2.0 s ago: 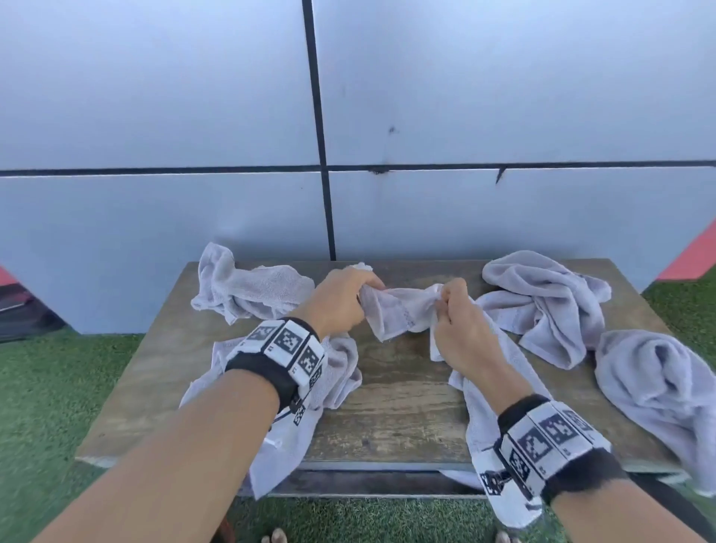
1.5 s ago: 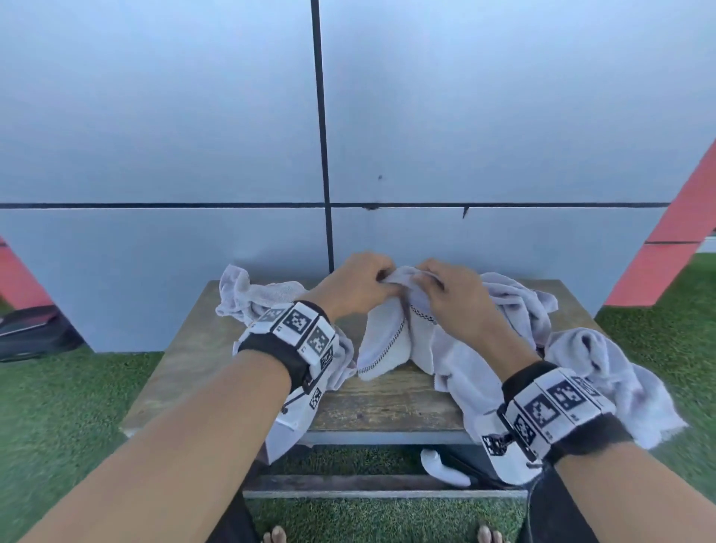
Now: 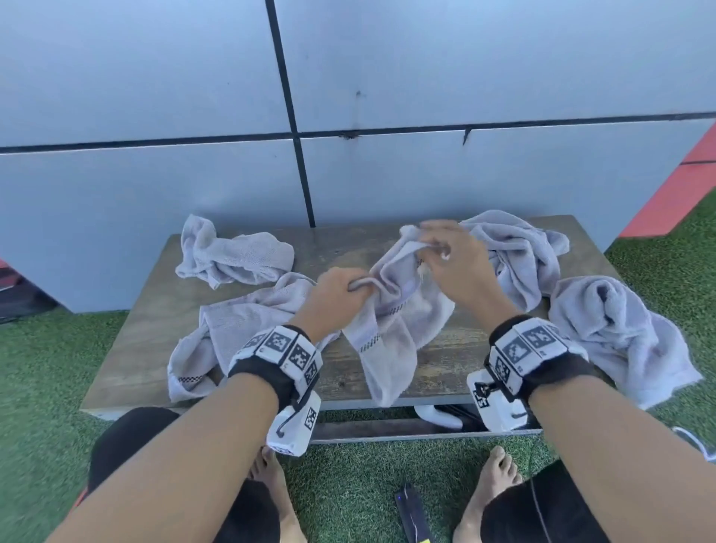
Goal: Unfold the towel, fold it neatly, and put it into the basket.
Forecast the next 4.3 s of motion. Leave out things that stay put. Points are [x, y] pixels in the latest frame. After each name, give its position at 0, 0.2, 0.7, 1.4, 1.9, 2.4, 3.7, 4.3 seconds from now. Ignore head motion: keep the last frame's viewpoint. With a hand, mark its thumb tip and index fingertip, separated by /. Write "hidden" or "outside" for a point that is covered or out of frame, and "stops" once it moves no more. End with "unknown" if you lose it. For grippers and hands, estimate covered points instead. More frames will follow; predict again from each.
light grey towel with checkered stripe: [397, 319] [393, 288] [418, 319] [388, 196] [372, 161] [368, 174] [406, 310] [395, 316]
left hand: [364, 289]/[365, 304] [351, 249]/[349, 263] [375, 306]/[364, 318] [368, 170]/[361, 183] [305, 117]/[299, 127] [298, 140]/[301, 145] [296, 301]/[302, 308] [296, 254]/[297, 263]
right hand: [424, 250]/[417, 248] [472, 220]/[469, 234] [469, 296]/[488, 310] [419, 169]/[427, 179] [432, 98]/[426, 107] [445, 138]/[450, 154] [520, 285]/[505, 292] [487, 240]/[495, 261]

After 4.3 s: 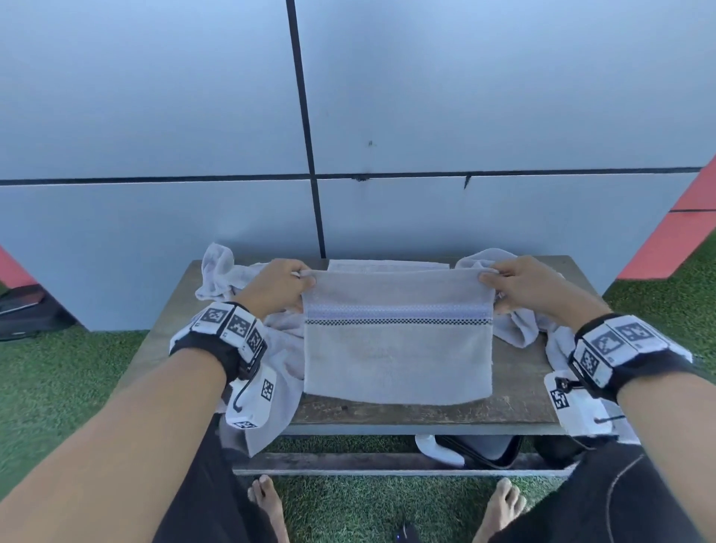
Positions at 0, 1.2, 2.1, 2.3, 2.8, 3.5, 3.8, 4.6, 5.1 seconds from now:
light grey towel with checkered stripe: [397, 341] [397, 325] [397, 307] [400, 310] [390, 342] [418, 358] stops
left hand: [310, 282]/[310, 289] [351, 263]/[338, 270] [338, 266]/[333, 270] [329, 271]/[319, 273] [328, 343]/[325, 342] [425, 344]/[420, 338] [423, 342]/[420, 340] [422, 333]/[429, 328] [434, 335]/[421, 335]
right hand: [482, 275]/[491, 294] [430, 264]/[442, 271] [458, 254]/[463, 266] [470, 257]/[467, 264] [444, 344]/[440, 345] [431, 338]/[429, 331] [430, 334]/[424, 329] [437, 332]/[432, 331] [434, 332]/[434, 332]

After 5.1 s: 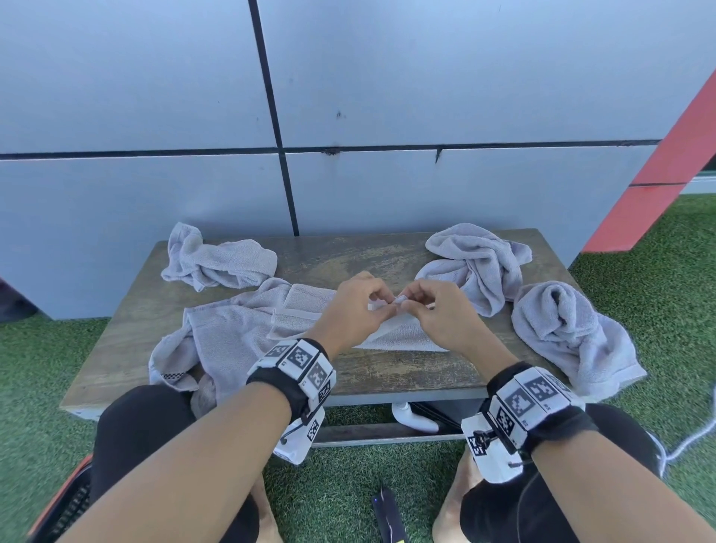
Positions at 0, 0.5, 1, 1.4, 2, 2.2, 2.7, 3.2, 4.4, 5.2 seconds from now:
light grey towel with checkered stripe: [389, 330] [391, 329] [400, 321] [395, 309] [388, 300] [387, 294] [377, 214] [379, 296] [387, 329] [387, 333]
left hand: [401, 306]/[389, 306] [403, 310]/[388, 305] [354, 307]/[346, 312] [304, 276]/[290, 291] [289, 249]/[280, 257] [290, 230]/[283, 230] [282, 145]/[268, 156] [303, 314]/[285, 318] [315, 294]/[304, 303] [317, 302]/[313, 300]
right hand: [402, 303]/[401, 303] [406, 293]/[402, 295] [451, 258]/[447, 261] [483, 236]/[476, 241] [520, 213]/[509, 216] [524, 192]/[515, 196] [501, 140]/[496, 135] [478, 289]/[486, 299] [463, 292]/[465, 300] [446, 302]/[451, 303]

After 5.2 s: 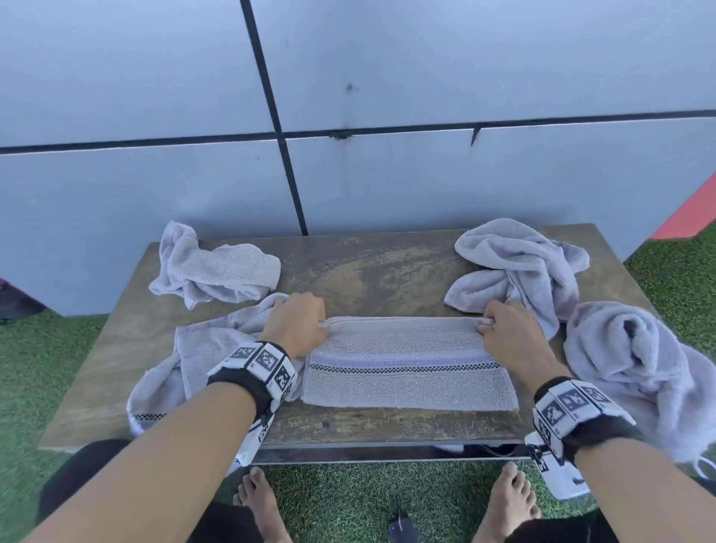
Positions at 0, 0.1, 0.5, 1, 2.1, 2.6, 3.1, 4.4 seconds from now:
light grey towel with checkered stripe: [408, 363] [408, 362] [426, 282] [425, 361] [428, 358] [423, 358] [423, 360] [416, 353]
left hand: [325, 324]/[321, 320] [320, 324]/[322, 319] [316, 285]/[318, 276] [331, 377]/[309, 384] [335, 298]/[323, 309] [328, 363]/[318, 369] [329, 347]/[320, 360] [393, 341]/[388, 309]
right hand: [481, 325]/[488, 325] [488, 321]/[494, 325] [545, 291]/[543, 286] [524, 391]/[540, 402] [548, 337]/[557, 330] [524, 394]/[533, 393] [526, 391]/[536, 388] [427, 345]/[441, 311]

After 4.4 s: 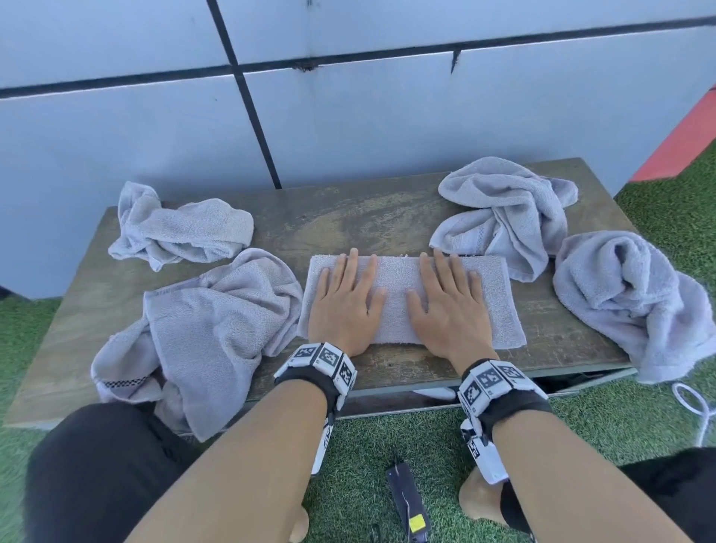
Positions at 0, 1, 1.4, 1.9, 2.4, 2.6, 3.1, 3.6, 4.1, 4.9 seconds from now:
light grey towel with checkered stripe: [403, 299] [402, 300] [407, 302] [410, 324] [380, 327] [380, 324] [378, 328] [377, 333] [373, 330] [376, 319]
left hand: [378, 288]/[371, 257] [357, 287]/[334, 256] [361, 293]/[335, 262] [372, 324]/[334, 292] [368, 343]/[340, 311] [388, 344]/[369, 299] [327, 359]/[352, 324] [311, 402]/[349, 339] [355, 355]/[321, 383] [336, 287]/[335, 312]
right hand: [414, 289]/[426, 254] [442, 293]/[481, 260] [463, 300]/[507, 274] [484, 303]/[489, 295] [391, 270]/[392, 246] [386, 326]/[382, 289] [408, 322]/[398, 289] [445, 402]/[415, 332] [428, 368]/[402, 351] [418, 296]/[421, 319]

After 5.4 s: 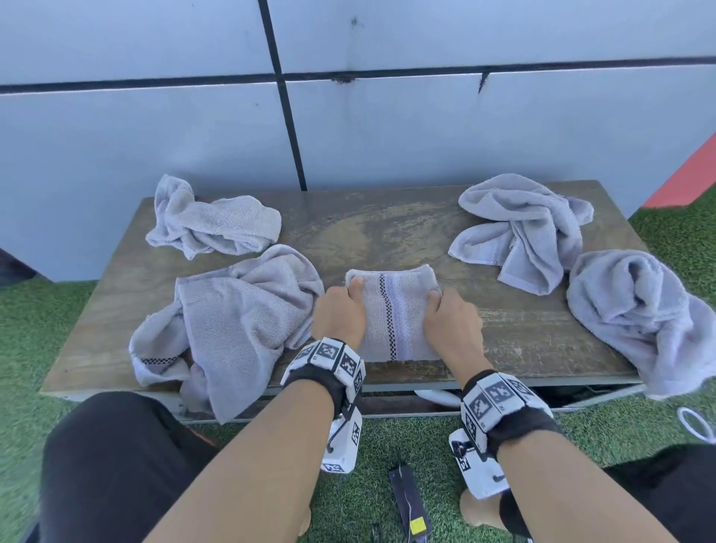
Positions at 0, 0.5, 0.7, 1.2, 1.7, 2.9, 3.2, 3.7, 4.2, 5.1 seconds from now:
light grey towel with checkered stripe: [393, 315] [393, 313] [393, 314] [390, 310] [404, 318] [409, 332] [419, 332] [177, 307] outside outside
left hand: [357, 273]/[353, 312] [355, 287]/[350, 301] [357, 286]/[347, 288] [387, 312]/[380, 278] [373, 301]/[366, 268] [400, 330]/[349, 304] [398, 334]/[384, 336] [141, 294]/[127, 283] outside outside
right hand: [436, 290]/[438, 308] [434, 287]/[438, 301] [430, 288]/[434, 278] [397, 304]/[398, 273] [407, 326]/[439, 308] [437, 329]/[453, 296] [434, 343]/[460, 295] [234, 300]/[225, 285] outside outside

